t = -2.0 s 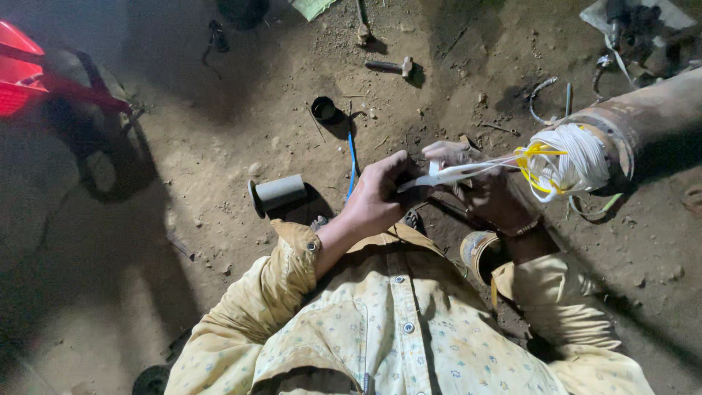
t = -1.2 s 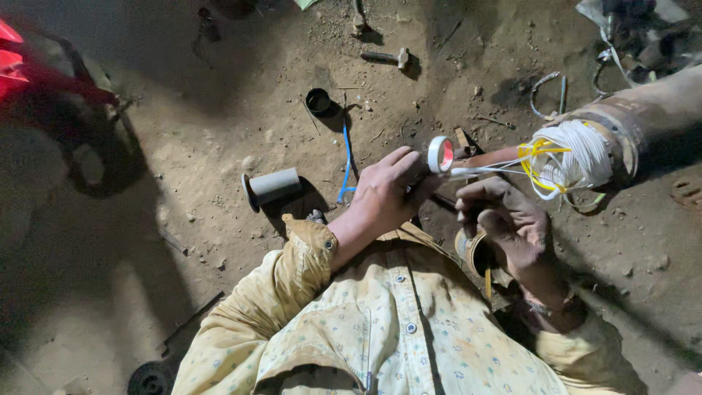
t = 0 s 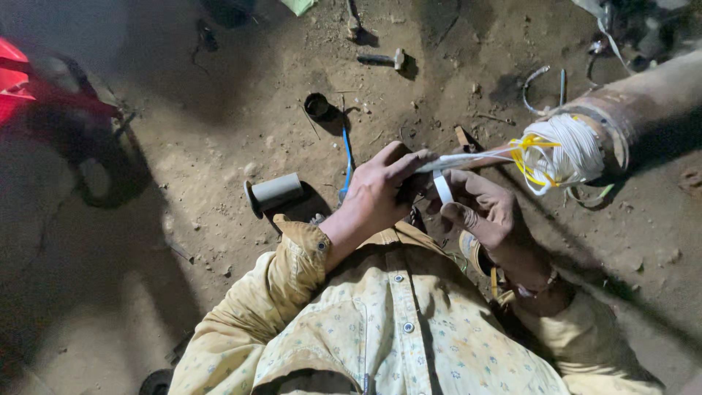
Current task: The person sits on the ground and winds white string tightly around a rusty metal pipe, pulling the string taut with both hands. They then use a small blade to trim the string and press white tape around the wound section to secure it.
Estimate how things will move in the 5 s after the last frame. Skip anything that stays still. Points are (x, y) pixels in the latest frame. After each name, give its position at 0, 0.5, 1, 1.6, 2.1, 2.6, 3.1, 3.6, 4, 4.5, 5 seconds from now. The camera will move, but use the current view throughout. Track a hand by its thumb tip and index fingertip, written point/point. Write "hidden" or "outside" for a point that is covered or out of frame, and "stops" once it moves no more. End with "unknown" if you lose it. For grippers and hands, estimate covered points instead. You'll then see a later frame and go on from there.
roll of white tape: (442, 188) (436, 157) (444, 177) (440, 168) (444, 179) (448, 189) (442, 145) (447, 168) (453, 173) (440, 149) (460, 181)
white taped wire leads joined to blue cable: (448, 161) (452, 176) (448, 164) (458, 174) (454, 168) (450, 162) (458, 167) (451, 165) (458, 161) (457, 169) (452, 160)
left hand: (417, 190)/(429, 156) (441, 162)/(421, 175) (427, 184)/(430, 161) (437, 193)/(439, 178) (441, 155)/(430, 164) (429, 176)/(435, 156) (447, 167)/(426, 170) (436, 181)/(429, 138) (435, 175)/(431, 162) (446, 156)/(434, 167) (434, 172)/(440, 155)
right hand: (445, 205)/(433, 178) (449, 195)/(451, 153) (436, 193)/(444, 167) (479, 212)/(464, 205) (437, 181)/(431, 156) (448, 206)/(450, 177) (466, 203)/(464, 183) (439, 184)/(447, 151) (463, 200)/(450, 180) (448, 186)/(457, 138) (454, 197)/(464, 164)

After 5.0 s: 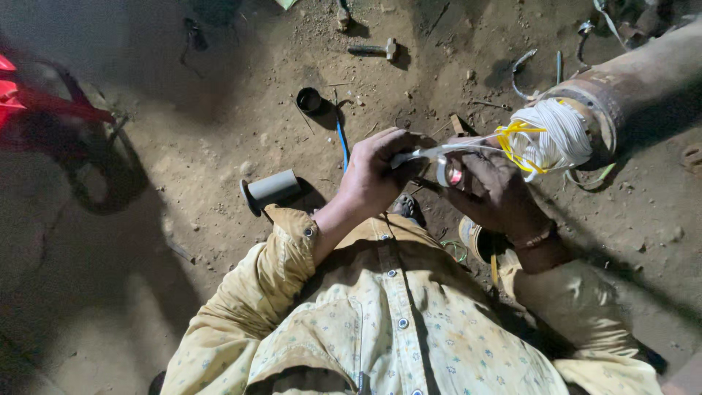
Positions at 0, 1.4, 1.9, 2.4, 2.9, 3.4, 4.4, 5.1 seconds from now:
roll of white tape: (449, 171) (453, 178) (441, 133) (435, 132) (440, 137) (450, 165) (457, 140) (470, 169)
white taped wire leads joined to blue cable: (439, 150) (441, 155) (461, 156) (455, 150) (449, 158) (449, 149) (447, 164) (459, 155)
left hand: (420, 164)/(426, 146) (422, 169)/(430, 148) (445, 153)/(427, 156) (440, 138)/(420, 162) (440, 143)/(433, 147) (434, 163)/(440, 142) (444, 174)/(437, 164) (427, 178)/(449, 146)
right hand: (444, 188)/(452, 154) (451, 193)/(440, 167) (508, 169)/(493, 139) (477, 149)/(461, 145) (469, 157)/(472, 150) (469, 182)/(473, 178) (460, 153)/(469, 132) (476, 174)/(460, 181)

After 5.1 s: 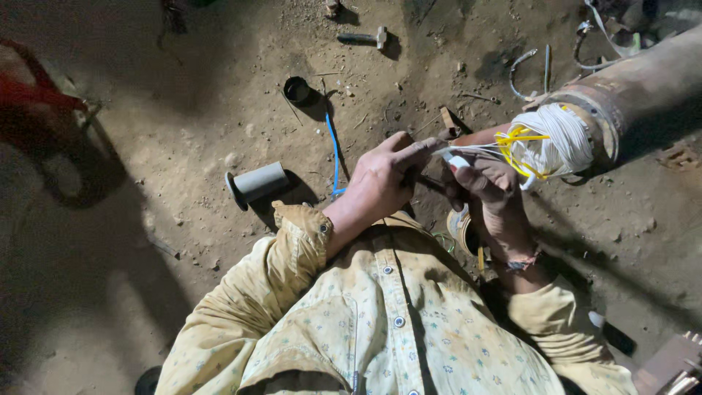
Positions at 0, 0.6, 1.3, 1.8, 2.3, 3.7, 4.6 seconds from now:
roll of white tape: (457, 163) (449, 150) (448, 138) (449, 161) (447, 134) (453, 161) (439, 179)
left hand: (415, 172)/(438, 141) (426, 170)/(427, 151) (421, 172)/(428, 154) (424, 171)/(423, 149) (428, 160)/(425, 153) (432, 161)/(425, 150) (430, 173)/(429, 161)
right hand: (463, 169)/(448, 175) (436, 163)/(437, 138) (447, 155)/(452, 138) (438, 175)/(441, 152) (470, 182)/(447, 158) (435, 165)/(440, 147) (446, 179)/(455, 163)

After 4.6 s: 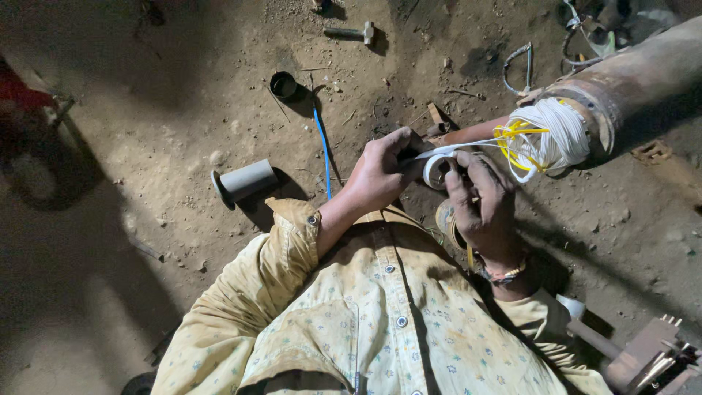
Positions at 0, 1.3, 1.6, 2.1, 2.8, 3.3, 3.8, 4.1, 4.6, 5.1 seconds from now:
roll of white tape: (440, 171) (456, 169) (444, 143) (452, 157) (463, 177) (456, 172) (449, 168) (449, 117) (448, 172) (447, 220)
white taped wire leads joined to blue cable: (441, 150) (433, 151) (419, 159) (428, 153) (442, 144) (430, 147) (450, 143) (442, 143) (444, 141) (440, 134)
left hand: (429, 166)/(429, 153) (423, 169)/(420, 154) (422, 171)/(417, 154) (426, 165)/(436, 136) (424, 164)/(433, 143) (426, 157)/(432, 133) (422, 166)/(435, 141) (429, 166)/(427, 135) (425, 159)/(431, 139) (418, 152)/(421, 134)
right hand: (448, 171)/(456, 154) (442, 159)/(456, 154) (430, 137)/(457, 150) (398, 103)/(440, 104) (468, 190)/(479, 184) (402, 107)/(427, 105) (448, 184)/(456, 179) (434, 114)/(447, 110) (446, 166)/(463, 161) (439, 227)/(455, 225)

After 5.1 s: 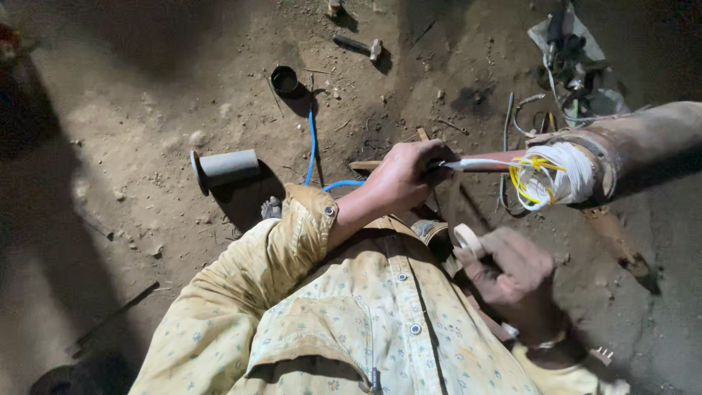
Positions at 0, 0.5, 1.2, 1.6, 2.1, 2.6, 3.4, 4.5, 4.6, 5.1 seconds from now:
roll of white tape: (468, 241) (448, 205) hidden hidden hidden hidden hidden hidden hidden hidden
white taped wire leads joined to blue cable: (469, 163) (469, 170) (471, 177) (482, 175) (509, 163) (529, 160) (507, 159) (520, 154) (517, 153) (516, 166)
left hand: (446, 175)/(451, 160) (436, 187)/(450, 173) (458, 181)/(447, 192) (465, 179)/(464, 172) (494, 171)/(511, 157) (518, 174)/(542, 154) (514, 177)/(531, 147) (505, 169)/(513, 151) (502, 165)/(520, 144) (505, 172)/(512, 161)
right hand: (461, 246)/(475, 247) (462, 184)/(457, 182) (430, 248)/(417, 238) (481, 243)/(493, 237) (535, 202)/(578, 184) (539, 200)/(568, 185) (546, 202)/(568, 183) (540, 181)/(547, 160) (539, 176)/(547, 157) (532, 179)/(538, 165)

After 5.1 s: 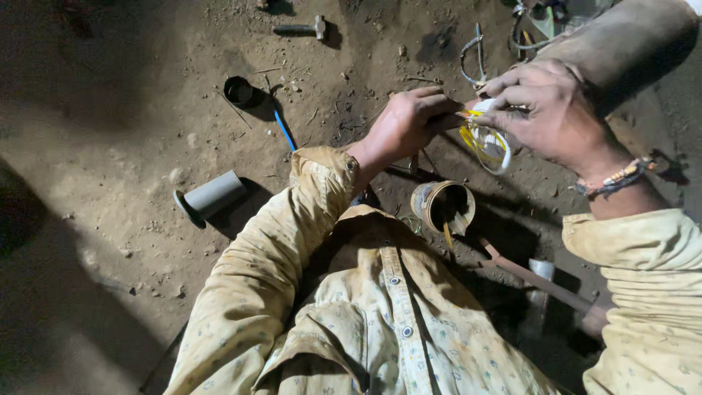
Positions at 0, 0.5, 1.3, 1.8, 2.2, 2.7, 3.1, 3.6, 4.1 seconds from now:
white taped wire leads joined to blue cable: (465, 114) (487, 119) (477, 118) (478, 120) (478, 123) (479, 126) (479, 129) hidden hidden
left hand: (457, 124)/(461, 110) (463, 131)/(484, 106) (462, 128)/(483, 102) (466, 137)/(480, 89) (492, 122)/(504, 72) (500, 127)/(504, 91) (490, 150)/(491, 81) (479, 144)/(499, 89) (504, 129)/(548, 93)
right hand: (484, 124)/(487, 106) (537, 157)/(531, 125) (496, 140)/(518, 107) (505, 126)/(517, 110) (500, 135)/(522, 107) (506, 131)/(524, 108) (491, 182)/(577, 151) (453, 190)/(487, 167) (487, 160)/(506, 153)

